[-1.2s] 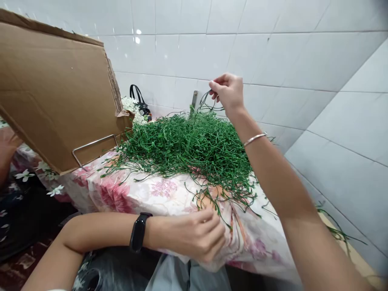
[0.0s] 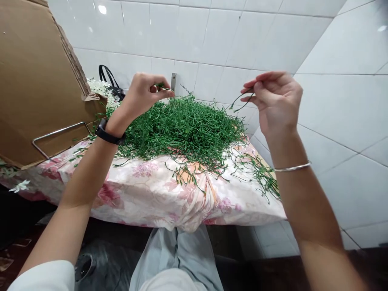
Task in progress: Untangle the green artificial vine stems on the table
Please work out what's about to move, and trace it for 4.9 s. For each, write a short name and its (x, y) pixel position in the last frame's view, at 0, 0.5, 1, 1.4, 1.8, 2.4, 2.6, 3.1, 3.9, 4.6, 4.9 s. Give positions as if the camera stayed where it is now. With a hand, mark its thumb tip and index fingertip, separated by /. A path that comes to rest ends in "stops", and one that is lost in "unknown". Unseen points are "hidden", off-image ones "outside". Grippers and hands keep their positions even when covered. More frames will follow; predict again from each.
small tangle of green vine stems: (161, 87) (186, 117) (194, 135) (195, 142) (193, 144) (194, 144) (195, 145) (194, 146) (195, 152) (197, 152) (192, 167)
left hand: (177, 95)/(169, 96) (192, 116)/(190, 115) (196, 139)/(190, 129) (194, 141)/(196, 137) (192, 145)/(194, 140) (199, 143)/(198, 146) (199, 144)/(198, 146) (195, 147)/(198, 147) (195, 152)/(194, 152) (199, 151)/(199, 149) (198, 160)/(197, 160)
right hand: (254, 83)/(258, 81) (201, 140)/(208, 111) (209, 133)/(205, 131) (205, 141)/(202, 142) (198, 147)/(196, 143) (205, 140)/(203, 142) (206, 140)/(204, 143) (201, 146)/(200, 146) (201, 145)/(201, 149) (206, 138)/(205, 145) (231, 127)/(231, 134)

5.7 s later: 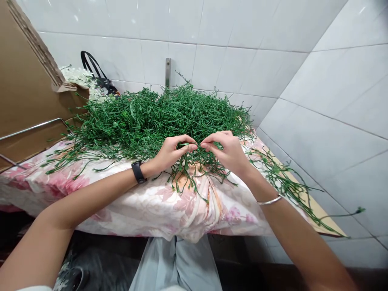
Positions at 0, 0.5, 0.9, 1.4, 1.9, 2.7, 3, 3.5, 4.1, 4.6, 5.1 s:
left hand: (198, 147)/(197, 146) (197, 149)/(197, 152) (192, 143)/(194, 142) (190, 144)/(193, 134) (195, 145)/(193, 137) (197, 150)/(194, 143) (199, 152)/(194, 147) (195, 152)/(194, 148) (196, 152)/(196, 151) (197, 150)/(198, 149) (197, 150)/(200, 149)
right hand: (201, 145)/(203, 148) (215, 135)/(209, 144) (229, 125)/(222, 129) (194, 151)/(193, 151) (201, 144)/(201, 146) (199, 148)/(198, 148) (202, 145)/(201, 148) (202, 147)/(196, 133) (209, 143)/(213, 137) (207, 148)/(215, 135) (210, 151)/(218, 136)

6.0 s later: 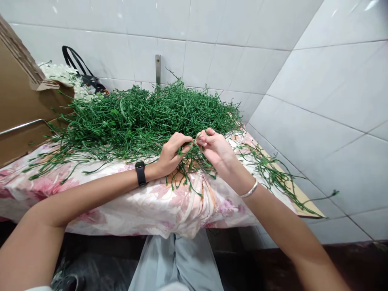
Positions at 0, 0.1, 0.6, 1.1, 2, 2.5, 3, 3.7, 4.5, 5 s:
small tangle of green vine stems: (189, 147) (189, 147) (189, 148) (184, 154) (179, 137) (182, 140) (184, 144) (183, 142) (178, 143) (179, 148)
left hand: (190, 146)/(193, 144) (190, 146)/(193, 144) (190, 146)/(193, 144) (187, 146)/(192, 147) (185, 136)/(184, 129) (187, 139)/(187, 127) (188, 139)/(187, 137) (189, 142)/(186, 140) (189, 140)/(186, 140) (188, 144)/(184, 150)
right hand: (200, 142)/(210, 132) (200, 142)/(209, 132) (200, 143)/(208, 133) (233, 130)/(245, 124) (190, 140)/(192, 134) (188, 139)/(186, 139) (198, 133)/(198, 150) (196, 149)/(190, 138) (192, 148)/(194, 138) (192, 152)/(189, 145)

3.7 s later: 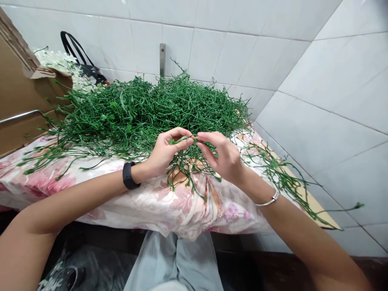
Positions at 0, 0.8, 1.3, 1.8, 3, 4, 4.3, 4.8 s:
small tangle of green vine stems: (188, 141) (182, 142) (183, 147) (184, 146) (184, 144) (185, 146) (187, 147) (177, 135)
left hand: (195, 141)/(191, 139) (194, 139)/(191, 139) (194, 144)/(189, 150) (196, 143)/(192, 145) (197, 144)/(194, 144) (196, 145)/(192, 145) (195, 143)/(191, 142) (189, 130)/(188, 131)
right hand: (201, 149)/(196, 138) (197, 148)/(200, 137) (197, 152)/(195, 144) (200, 151)/(195, 142) (198, 150)/(197, 150) (199, 147)/(197, 150) (198, 143)/(201, 153) (204, 141)/(204, 127)

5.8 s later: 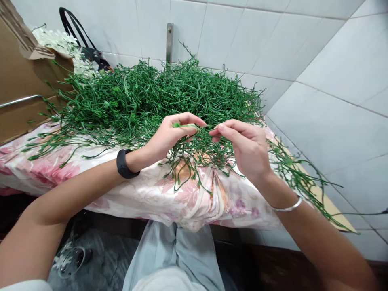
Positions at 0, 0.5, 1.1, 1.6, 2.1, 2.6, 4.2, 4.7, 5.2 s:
small tangle of green vine stems: (194, 131) (196, 130) (194, 136) (197, 140) (192, 132) (193, 137) (191, 130) (195, 133) (198, 135)
left hand: (200, 127)/(204, 127) (210, 134)/(204, 134) (208, 136)/(201, 139) (204, 143)/(204, 141) (200, 134)/(198, 140) (203, 141)/(199, 146) (203, 131)/(199, 135) (206, 140)/(203, 141) (209, 144)/(205, 142)
right hand: (221, 125)/(216, 131) (220, 128)/(213, 131) (205, 142)/(201, 134) (207, 138)/(206, 138) (215, 135)/(218, 125) (208, 142)/(204, 139) unknown

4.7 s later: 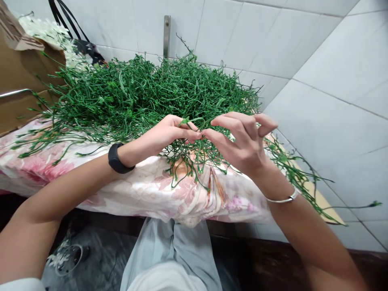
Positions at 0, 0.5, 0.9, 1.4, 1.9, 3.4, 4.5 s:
small tangle of green vine stems: (192, 129) (195, 132) (188, 123) (188, 121) (180, 118) (192, 126) (191, 127)
left hand: (203, 136)/(200, 138) (207, 140)/(203, 138) (202, 126)/(197, 127) (201, 126)/(200, 127) (193, 119)/(184, 130) (204, 126)/(196, 129) (208, 129)/(195, 134)
right hand: (211, 137)/(203, 133) (213, 135)/(207, 135) (226, 117)/(222, 123) (260, 104)/(261, 106) (192, 161)/(191, 138) (202, 133)/(202, 130) (202, 137)/(200, 135)

